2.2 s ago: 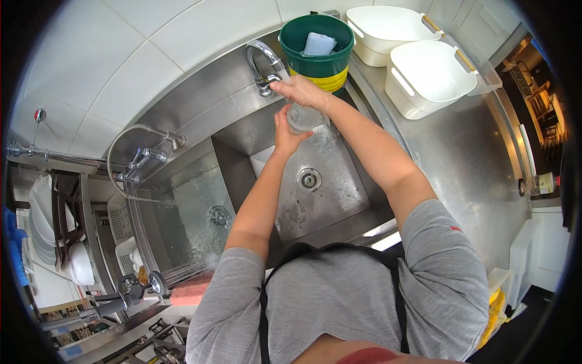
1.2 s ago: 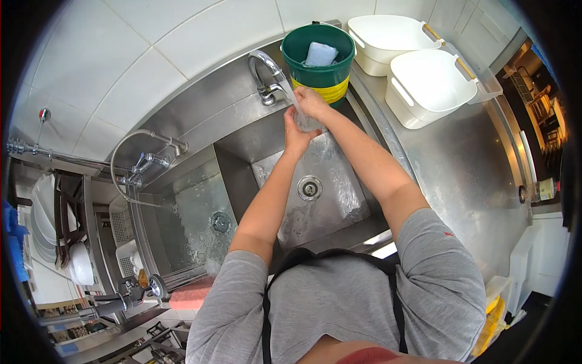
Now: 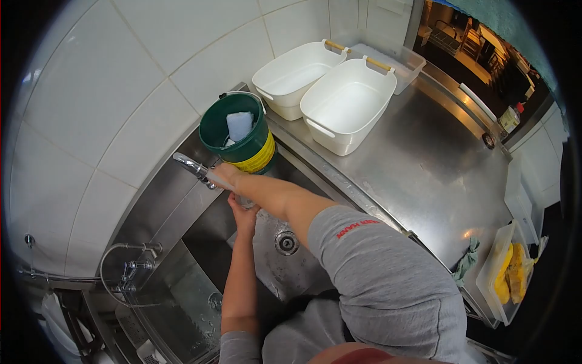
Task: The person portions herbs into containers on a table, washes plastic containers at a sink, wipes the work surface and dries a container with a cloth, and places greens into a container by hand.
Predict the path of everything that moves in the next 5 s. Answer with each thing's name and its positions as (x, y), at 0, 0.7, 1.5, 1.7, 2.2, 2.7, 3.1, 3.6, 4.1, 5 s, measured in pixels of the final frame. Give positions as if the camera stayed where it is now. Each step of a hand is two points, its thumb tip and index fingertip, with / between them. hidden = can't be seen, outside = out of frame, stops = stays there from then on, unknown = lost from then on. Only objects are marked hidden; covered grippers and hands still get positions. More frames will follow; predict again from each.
small clear plastic container: (245, 200) (287, 266) (412, 316) (434, 325) (428, 362) outside outside hidden hidden hidden
chrome faucet lever: (214, 172) (212, 177) (212, 177) (212, 177) (215, 167) (207, 159) hidden hidden hidden hidden
left hand: (260, 201)/(237, 191) (271, 258)/(299, 265) (284, 258)/(282, 255) (296, 258)/(287, 243) (210, 170)/(216, 166) (198, 146)/(205, 139) (342, 166)/(333, 151) (421, 339)/(420, 330) unknown
right hand: (217, 185)/(209, 174) (291, 278)/(271, 251) (404, 328)/(423, 306) (428, 332)/(446, 320) outside outside outside unknown

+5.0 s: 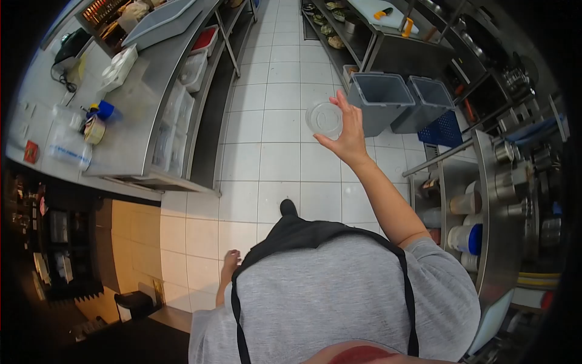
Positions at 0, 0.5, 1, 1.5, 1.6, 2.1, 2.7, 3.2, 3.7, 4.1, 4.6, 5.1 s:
small clear plastic container: (324, 119) (359, 103) outside outside outside outside outside outside outside outside outside outside
left hand: (240, 250)/(239, 250) (236, 133)/(233, 135) (238, 97)/(236, 101) outside/(238, 0) outside outside outside outside outside outside outside outside
right hand: (320, 132)/(339, 88) (360, 107)/(360, 94) outside (321, 27)/(328, 29) (319, 24)/(325, 26) outside outside outside outside outside stops

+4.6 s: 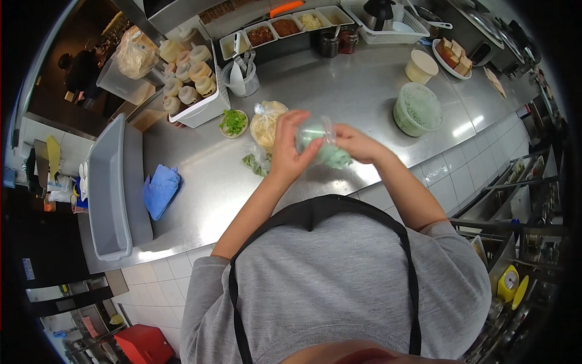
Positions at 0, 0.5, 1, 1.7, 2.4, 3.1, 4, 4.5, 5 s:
small clear plastic container: (314, 135) (292, 111) (269, 139) (272, 130) (304, 89) (296, 97) stops
light green cloth: (327, 150) (325, 132) (317, 126) stops
small green leaf scrap: hidden hidden hidden hidden (376, 96) outside hidden hidden hidden
left hand: (319, 138)/(304, 114) (310, 126)/(294, 110) (284, 146)/(256, 127) (282, 135)/(257, 115) (310, 98)/(294, 76) (361, 265)/(397, 242) outside (249, 352)/(267, 350) (299, 222)/(313, 198)
right hand: (327, 138)/(314, 132) (338, 122)/(329, 113) (353, 53)/(356, 53) (353, 42)/(357, 44) (384, 96)/(377, 96) outside (224, 355)/(222, 353) (263, 355)/(265, 356) (328, 313)/(329, 317)

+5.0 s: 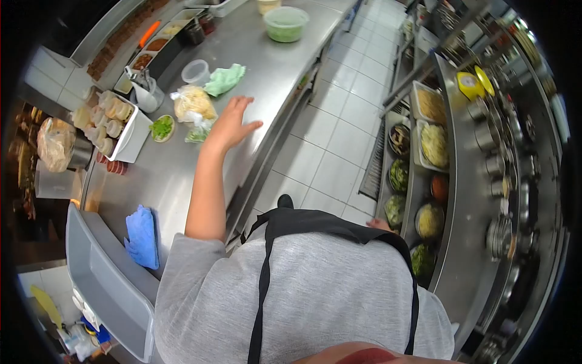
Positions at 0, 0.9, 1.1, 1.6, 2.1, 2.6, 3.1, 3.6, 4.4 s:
light green cloth: (224, 79) (274, 41) (255, 35) (253, 39) stops
bunch of loose green herbs: (162, 127) (162, 127) (162, 127) (162, 127) (162, 127) (162, 127) (164, 134) (162, 74) (191, 72)
left hand: (260, 126)/(255, 101) (278, 39)/(270, 34) (214, 83)/(201, 80) (309, 230)/(311, 238) (297, 219)/(300, 227) (260, 194)/(269, 211) (176, 145)/(169, 146) (165, 167)/(156, 171) (160, 165)/(150, 170)
right hand: (366, 222)/(371, 225) (277, 35)/(267, 30) (268, 27)/(257, 27) outside outside (163, 93)/(159, 90) (167, 128)/(156, 132) (163, 74)/(154, 74) (187, 55)/(183, 57)

